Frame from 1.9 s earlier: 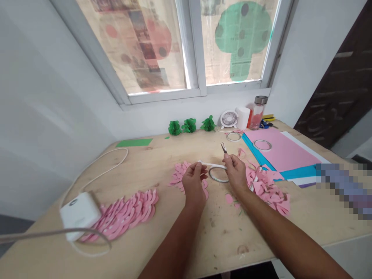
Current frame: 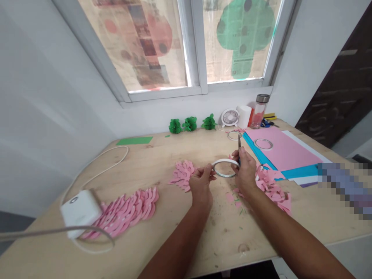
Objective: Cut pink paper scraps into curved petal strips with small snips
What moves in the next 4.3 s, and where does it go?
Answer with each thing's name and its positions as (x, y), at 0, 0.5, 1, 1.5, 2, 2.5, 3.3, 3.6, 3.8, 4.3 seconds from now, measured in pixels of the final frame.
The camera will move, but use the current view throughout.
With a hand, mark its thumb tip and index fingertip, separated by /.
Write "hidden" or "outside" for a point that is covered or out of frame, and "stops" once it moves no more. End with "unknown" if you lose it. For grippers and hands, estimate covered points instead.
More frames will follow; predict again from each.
white tape roll: (225, 168) (225, 166) (211, 166) (211, 166) (219, 169) (220, 173) (218, 172) stops
small thread snips: (239, 147) (238, 146) (220, 156) (219, 158) (231, 149) (222, 157) (210, 168) (209, 170) (208, 172) (207, 174)
left hand: (211, 165)/(211, 169) (223, 169)/(226, 170) (216, 167)/(218, 168) (212, 164)/(211, 161) (225, 180)/(229, 177) (214, 170)/(217, 168) (198, 173)/(199, 170) (199, 173)/(202, 170) stops
right hand: (243, 148)/(235, 155) (239, 151)/(232, 158) (220, 162)/(219, 167) (218, 164)/(216, 167) (231, 154)/(230, 162) (219, 162)/(222, 166) (209, 173)/(215, 172) (207, 175)/(213, 173) (206, 176)/(212, 173) (205, 178)/(212, 176)

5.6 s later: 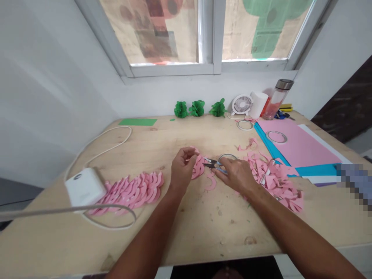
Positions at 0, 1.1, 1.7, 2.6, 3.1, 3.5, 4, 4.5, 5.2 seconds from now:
small thread snips: (214, 164) (214, 166) (216, 163) (226, 160) (226, 159) (219, 157) stops
left hand: (197, 156)/(195, 152) (200, 161)/(199, 151) (197, 158)/(193, 149) (203, 161)/(197, 152) (206, 163)/(200, 153) (210, 165)/(203, 154) (211, 166)/(206, 155) (206, 169)/(208, 156) (205, 178)/(213, 161)
right hand: (214, 169)/(221, 167) (213, 171)/(220, 169) (216, 167)/(222, 166) (223, 163)/(231, 162) (225, 160)/(230, 162) (219, 165)/(215, 165) (215, 167)/(217, 169) (219, 164)/(221, 166) (221, 160)/(223, 163)

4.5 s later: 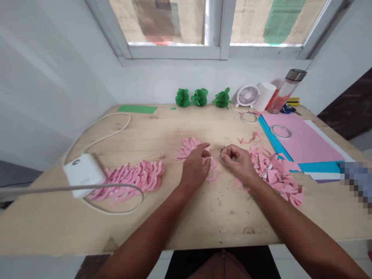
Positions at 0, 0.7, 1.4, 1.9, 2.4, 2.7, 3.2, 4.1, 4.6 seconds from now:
curved pink paper cutout: (213, 171) (213, 171) (214, 171) (215, 169) (217, 168) (219, 166) (225, 163) (222, 160) (216, 157)
left hand: (208, 161)/(211, 147) (207, 170)/(215, 153) (207, 168)/(211, 152) (210, 168)/(213, 152) (211, 166)/(212, 149) (211, 165)/(211, 148) (215, 161)/(210, 146) (219, 163)/(211, 147) (211, 159)/(205, 146)
right hand: (222, 156)/(223, 159) (224, 152)/(226, 156) (223, 155)/(224, 156) (222, 155)/(223, 157) (223, 154)/(224, 155) (222, 155)/(223, 156) (226, 150)/(228, 152) (226, 149)/(228, 151) (222, 153)/(223, 155)

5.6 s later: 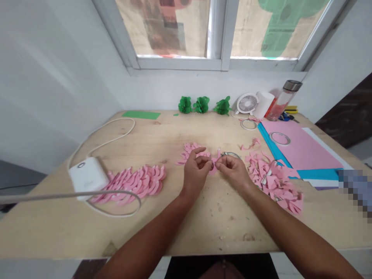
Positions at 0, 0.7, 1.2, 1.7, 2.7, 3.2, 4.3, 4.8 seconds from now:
curved pink paper cutout: (215, 163) (216, 163) (216, 162) (216, 162) (216, 158) (215, 157) (223, 157) (230, 159)
left hand: (212, 164)/(206, 151) (214, 164)/(206, 151) (214, 163)/(207, 151) (215, 164)/(208, 152) (213, 165)/(207, 148) (211, 164)/(205, 147) (216, 164)/(209, 151) (220, 167)/(219, 155)
right hand: (216, 164)/(218, 167) (216, 164)/(219, 167) (217, 164)/(220, 167) (217, 164)/(220, 167) (218, 163)/(219, 168) (217, 163)/(219, 168) (226, 155)/(228, 162) (226, 156)/(225, 159)

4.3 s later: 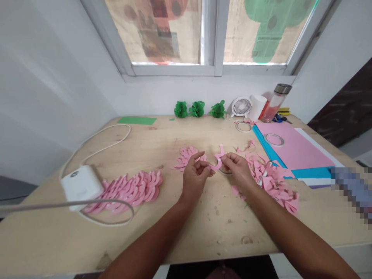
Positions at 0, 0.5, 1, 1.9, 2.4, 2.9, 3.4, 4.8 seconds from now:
curved pink paper cutout: (219, 160) (225, 162) (226, 164) (213, 157) stops
left hand: (211, 167)/(204, 154) (216, 170)/(214, 158) (218, 171)/(216, 161) (208, 164)/(203, 157) (212, 168)/(209, 158) (212, 168)/(209, 158) (212, 169)/(210, 158) (211, 166)/(205, 156)
right hand: (221, 158)/(223, 165) (221, 159)/(221, 161) (218, 162)/(219, 160) (217, 162)/(219, 165) (214, 169)/(215, 171) (215, 169)/(216, 171) (215, 170)/(216, 171) (218, 163)/(218, 167)

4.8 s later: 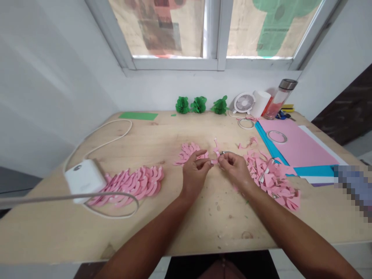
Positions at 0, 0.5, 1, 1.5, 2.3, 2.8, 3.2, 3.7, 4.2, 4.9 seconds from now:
curved pink paper cutout: (217, 153) (219, 152) (218, 152) (218, 152) (211, 156) (210, 160) (208, 162) (207, 164) (208, 167) (214, 171)
left hand: (212, 162)/(207, 152) (213, 161)/(207, 153) (216, 162)/(214, 168) (215, 161)/(215, 158) (213, 161)/(210, 154) (210, 159)/(211, 157) (207, 160)/(208, 156) (211, 160)/(209, 161) (213, 162)/(210, 163) (218, 168)/(215, 171)
right hand: (220, 159)/(220, 164) (219, 157)/(221, 163) (219, 157)/(221, 164) (219, 158)/(221, 165) (214, 166)/(217, 172) (212, 165)/(220, 174) (215, 162)/(224, 172) (221, 157)/(222, 167) (229, 154)/(227, 154) (228, 156)/(225, 155)

